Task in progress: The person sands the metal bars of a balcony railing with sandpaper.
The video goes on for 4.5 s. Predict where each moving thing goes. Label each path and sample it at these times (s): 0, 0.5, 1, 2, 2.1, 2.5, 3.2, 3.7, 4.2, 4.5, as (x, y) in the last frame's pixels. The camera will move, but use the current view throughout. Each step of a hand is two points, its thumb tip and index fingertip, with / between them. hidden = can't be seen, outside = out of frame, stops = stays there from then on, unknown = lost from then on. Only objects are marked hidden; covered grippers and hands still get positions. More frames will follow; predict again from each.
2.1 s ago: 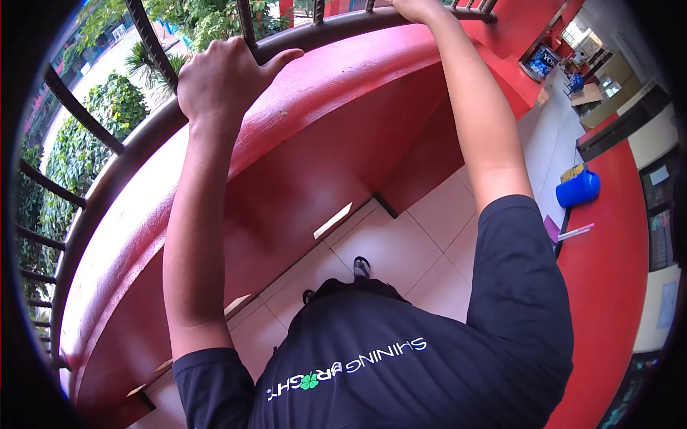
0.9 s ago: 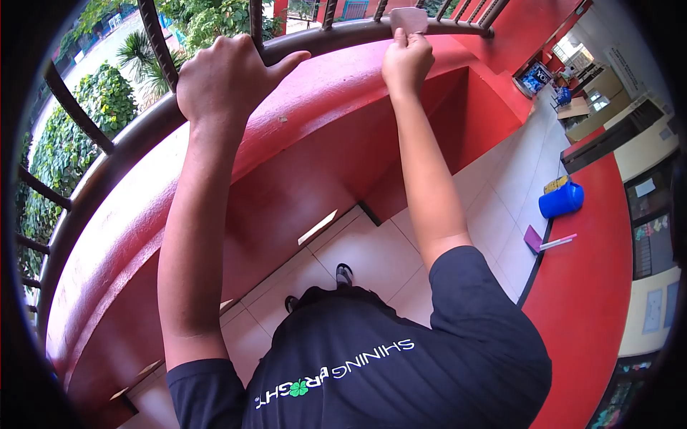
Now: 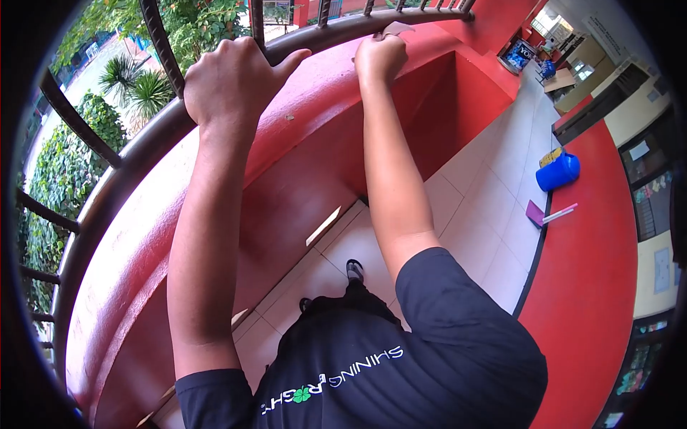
folded reddish-brown sandpaper: (396, 30) (394, 36) (462, 33) (458, 23) (449, 24) (401, 28) (353, 42) (381, 36) (343, 49) (345, 46)
left hand: (309, 58)/(245, 70) (311, 55)/(243, 71) (308, 54)/(241, 74) (267, 62)/(217, 60) (267, 63)/(217, 60) (279, 58)/(226, 61) (296, 56)/(233, 74) (308, 57)/(241, 71) stops
right hand: (376, 41)/(372, 47) (405, 23)/(394, 19) (459, 35)/(447, 33) (450, 23)/(442, 21) (442, 23)/(437, 18) (408, 28)/(397, 22) (367, 40)/(354, 36) (392, 34)/(377, 30) (359, 42)/(344, 38) (368, 38)/(357, 32)

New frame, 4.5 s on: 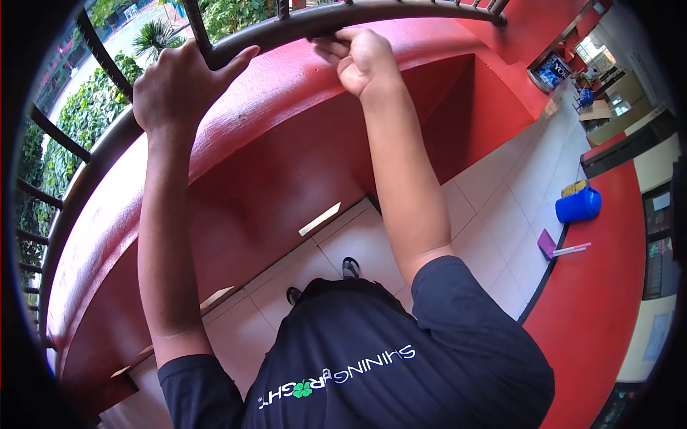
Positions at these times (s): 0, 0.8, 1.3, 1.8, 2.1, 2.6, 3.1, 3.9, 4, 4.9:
folded reddish-brown sandpaper: (324, 38) outside outside (366, 2) (351, 15) (357, 16) (320, 8) (324, 1) (307, 6) (321, 1)
left hand: (255, 54)/(194, 73) (253, 54)/(192, 69) (249, 56)/(194, 71) (250, 54)/(195, 64) (251, 54)/(196, 70) (250, 55)/(196, 73) (205, 67)/(198, 63) (197, 69)/(199, 66) stops
right hand: (351, 28)/(341, 21) outside outside (361, 19)/(359, 31) (335, 37)/(332, 48) (345, 31)/(345, 44) (319, 25)/(322, 31) (322, 24)/(324, 30) (307, 23)/(313, 32) (323, 24)/(319, 21)

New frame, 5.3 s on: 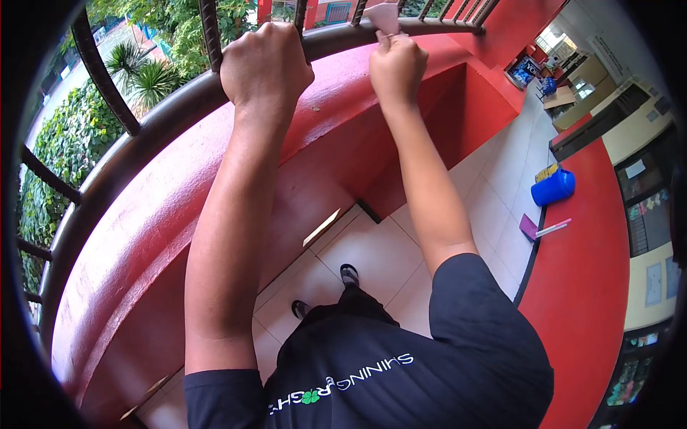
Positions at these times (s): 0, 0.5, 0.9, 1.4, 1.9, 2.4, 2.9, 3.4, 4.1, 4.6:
folded reddish-brown sandpaper: (383, 17) (360, 13) (378, 8) (380, 12) (385, 9) (380, 8) (384, 20) (391, 32) (433, 195) (438, 243)
left hand: (278, 54)/(278, 53) (287, 54)/(276, 52) (290, 55)/(275, 51) (293, 58)/(277, 53) (285, 56)/(276, 54) (277, 56)/(279, 57) (286, 52)/(275, 52) (286, 53)/(276, 51) (283, 52)/(272, 54) (302, 69)/(282, 39)
right hand: (392, 39)/(385, 33) (380, 10)/(376, 6) (382, 12)/(378, 12) (381, 15)/(384, 16) (380, 21)/(382, 19) (380, 20)/(383, 21) (379, 29)/(381, 31) (397, 47)/(400, 48) (428, 309)/(427, 313) (443, 238)/(437, 234)

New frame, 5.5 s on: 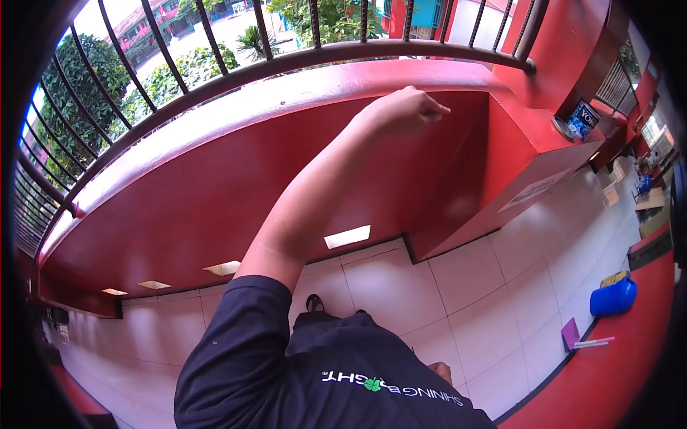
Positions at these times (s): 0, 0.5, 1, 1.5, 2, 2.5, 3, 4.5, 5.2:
folded reddish-brown sandpaper: hidden hidden hidden hidden hidden (238, 215) (381, 146) (330, 45) (383, 166)
left hand: (432, 111)/(436, 104) (328, 70)/(303, 48) (358, 89)/(349, 57) (311, 57)/(303, 40) (328, 63)/(312, 53) (334, 69)/(328, 59) (254, 76)/(251, 63) (179, 107)/(174, 93) (181, 107)/(176, 97)
right hand: (436, 369)/(430, 367) (436, 361)/(431, 361) (415, 358)/(408, 359) (371, 354)/(364, 353) (188, 260)/(198, 256) (226, 237)/(241, 225) (378, 154)/(377, 151) (335, 53)/(340, 46) (376, 180)/(381, 177)

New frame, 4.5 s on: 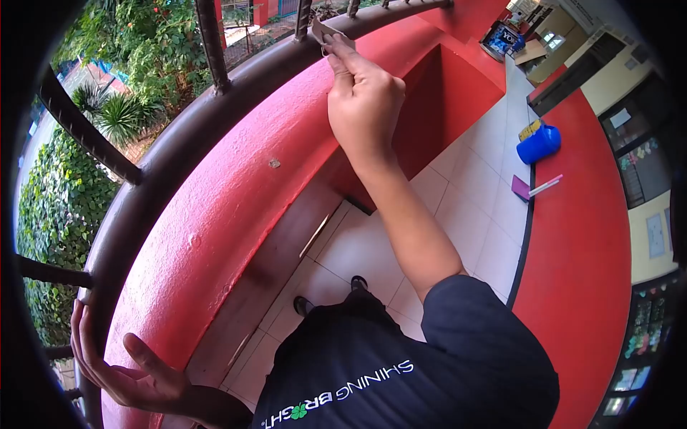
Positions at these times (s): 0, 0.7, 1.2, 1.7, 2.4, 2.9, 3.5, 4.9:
folded reddish-brown sandpaper: (323, 32) (416, 174) (406, 200) (399, 219) (327, 44) (325, 56) (380, 42) (412, 28)
left hand: (119, 333)/(75, 307) (120, 330)/(89, 320) (95, 233)/(52, 269) (199, 162)/(90, 178) (142, 105)/(111, 185) (143, 98)/(112, 178) (117, 130)/(110, 183) (118, 135)/(111, 178)
right hand: (344, 45)/(345, 31) (419, 193)/(416, 186) (436, 344)/(438, 340) (404, 219)/(396, 212) (354, 56)/(337, 31) (356, 62)/(338, 38) (386, 58)/(378, 46) (411, 24)/(408, 22)

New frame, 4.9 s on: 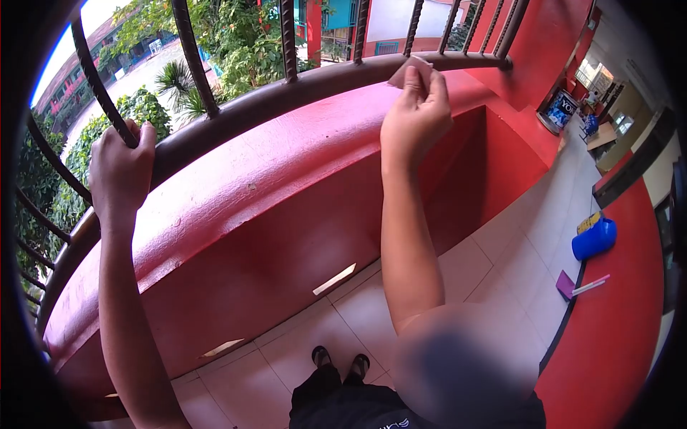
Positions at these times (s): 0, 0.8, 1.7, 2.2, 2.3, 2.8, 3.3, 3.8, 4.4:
folded reddish-brown sandpaper: (410, 73) (379, 53) (370, 56) (384, 52) (380, 51) (375, 47) (372, 51) (384, 52) (369, 61)
left hand: (145, 126)/(135, 151) (144, 126)/(136, 149) (144, 126)/(134, 143) (139, 124)/(131, 148) (139, 124)/(131, 148) (143, 124)/(131, 139) stops
right hand: (407, 68)/(408, 67) (375, 53)/(382, 53) (377, 51)/(387, 53) (381, 50)/(390, 49) (384, 49)/(394, 49) (380, 51)/(386, 47) (374, 54)/(382, 51) (382, 52)/(391, 52) (380, 61)/(389, 62)

